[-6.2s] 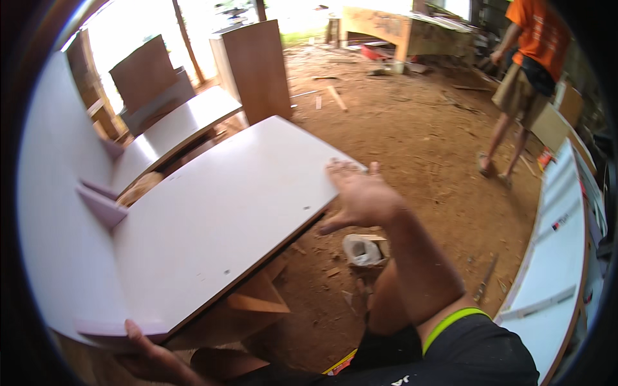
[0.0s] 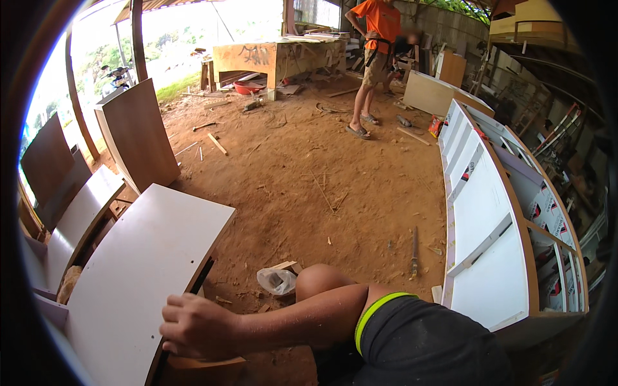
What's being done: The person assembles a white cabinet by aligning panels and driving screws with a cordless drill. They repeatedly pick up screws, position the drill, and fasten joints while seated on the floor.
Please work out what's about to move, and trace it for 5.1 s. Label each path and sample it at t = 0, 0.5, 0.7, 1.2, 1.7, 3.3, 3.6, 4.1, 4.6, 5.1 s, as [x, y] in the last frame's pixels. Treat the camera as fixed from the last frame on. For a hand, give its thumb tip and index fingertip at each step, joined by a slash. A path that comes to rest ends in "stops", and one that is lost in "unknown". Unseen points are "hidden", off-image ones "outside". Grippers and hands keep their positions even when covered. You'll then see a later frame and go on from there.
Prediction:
black and orange cordless drill: hidden hidden hidden hidden hidden [349, 296] [353, 226] [309, 154] [221, 323] [225, 324]
right hand: [179, 349]/[172, 327] [184, 363]/[182, 345] [197, 335]/[194, 324] [211, 264]/[216, 263] [239, 215]/[244, 214] [345, 309]/[362, 284] [339, 229]/[345, 224] [297, 150]/[288, 136] [216, 333]/[193, 306] [219, 344]/[204, 320]

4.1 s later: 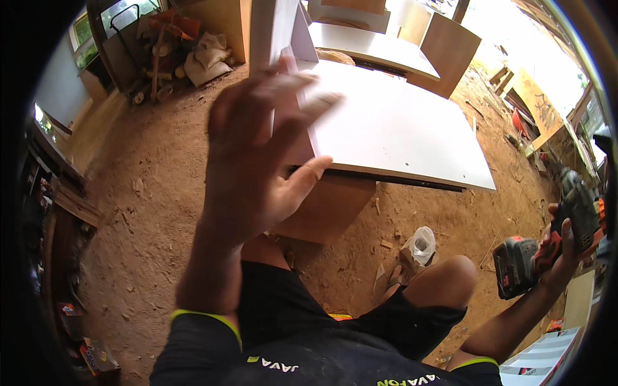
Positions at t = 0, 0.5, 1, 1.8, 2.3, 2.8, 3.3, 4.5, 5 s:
black and orange cordless drill: [565, 227] [469, 224] [465, 227] [406, 198] stops
left hand: [321, 153]/[318, 98] [285, 144]/[281, 144] [278, 140]/[277, 142] [287, 143]/[287, 135] [292, 137]/[317, 111] [280, 139]/[284, 127] [297, 141]/[315, 126] [292, 138]/[340, 108] [270, 145]/[277, 127]
right hand: [568, 219]/[566, 207] [471, 224]/[461, 196] [455, 229]/[452, 208] [394, 195]/[385, 185] [396, 195]/[384, 184] [395, 195]/[383, 186] [392, 197]/[381, 186] [399, 195]/[385, 186] [397, 194]/[383, 184]

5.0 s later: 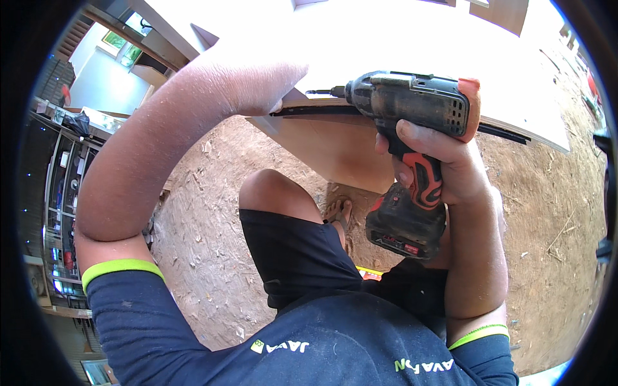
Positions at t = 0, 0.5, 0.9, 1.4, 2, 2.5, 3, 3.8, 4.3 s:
black and orange cordless drill: [417, 133] [417, 132] [417, 130] [417, 129] [417, 132] [420, 132] [440, 107] [430, 70] [402, 65]
left hand: [267, 93]/[275, 74] [273, 91]/[277, 75] [276, 86]/[280, 71] [274, 92]/[281, 73] [166, 55]/[150, 61] [286, 73]/[247, 73] [290, 68]/[250, 71] [282, 70]/[248, 75] [277, 66]/[245, 77]
right hand: [399, 131]/[390, 119] [400, 127]/[388, 113] [399, 128]/[388, 115] [398, 130]/[390, 121] [397, 130]/[390, 123] [407, 136]/[391, 111] [435, 102]/[415, 84] [394, 54]/[387, 63] [412, 78]/[385, 44]

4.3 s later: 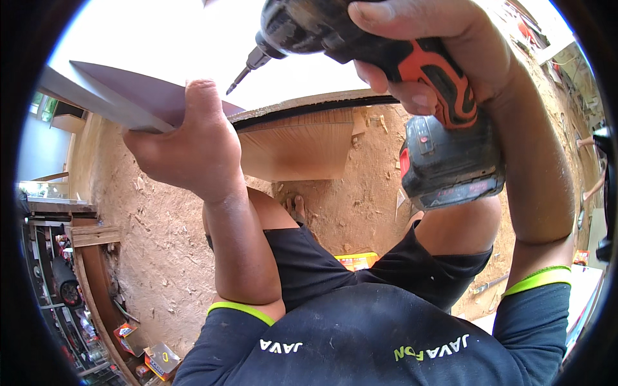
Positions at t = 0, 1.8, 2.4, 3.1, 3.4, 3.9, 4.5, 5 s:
black and orange cordless drill: [406, 58] [360, 0] [480, 18] [465, 236] hidden hidden hidden hidden
left hand: [194, 78]/[158, 102] [208, 77]/[160, 102] [212, 75]/[165, 91] [207, 89]/[156, 104] [181, 88]/[156, 107] [164, 102]/[147, 110] [139, 125]/[125, 131] [143, 129]/[129, 131]
right hand: [417, 74]/[382, 27] [222, 58]/[340, 52] [529, 43]/[494, 18] [458, 241]/[467, 229] [427, 255]/[434, 261] [440, 183]/[442, 181] [430, 173]/[433, 170] [433, 171]/[439, 169]

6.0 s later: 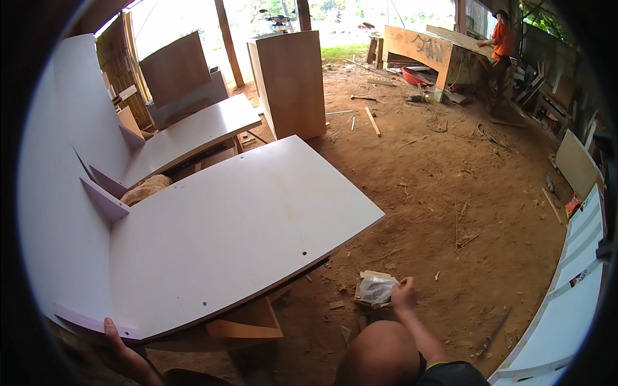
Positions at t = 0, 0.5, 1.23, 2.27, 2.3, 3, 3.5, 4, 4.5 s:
left hand: [103, 322]/[95, 319] [105, 322]/[96, 317] [103, 323]/[95, 320] [104, 322]/[100, 317] [102, 319]/[98, 314] [86, 304]/[79, 301] [94, 311]/[85, 311] [102, 315]/[89, 314] [104, 316]/[92, 316]
right hand: [398, 285]/[401, 284] [386, 290]/[385, 290] [375, 300]/[378, 296] [413, 314]/[415, 319] [415, 316]/[417, 321] [379, 297]/[380, 297] [378, 295]/[376, 297] [392, 303]/[397, 305] [429, 352]/[431, 353]

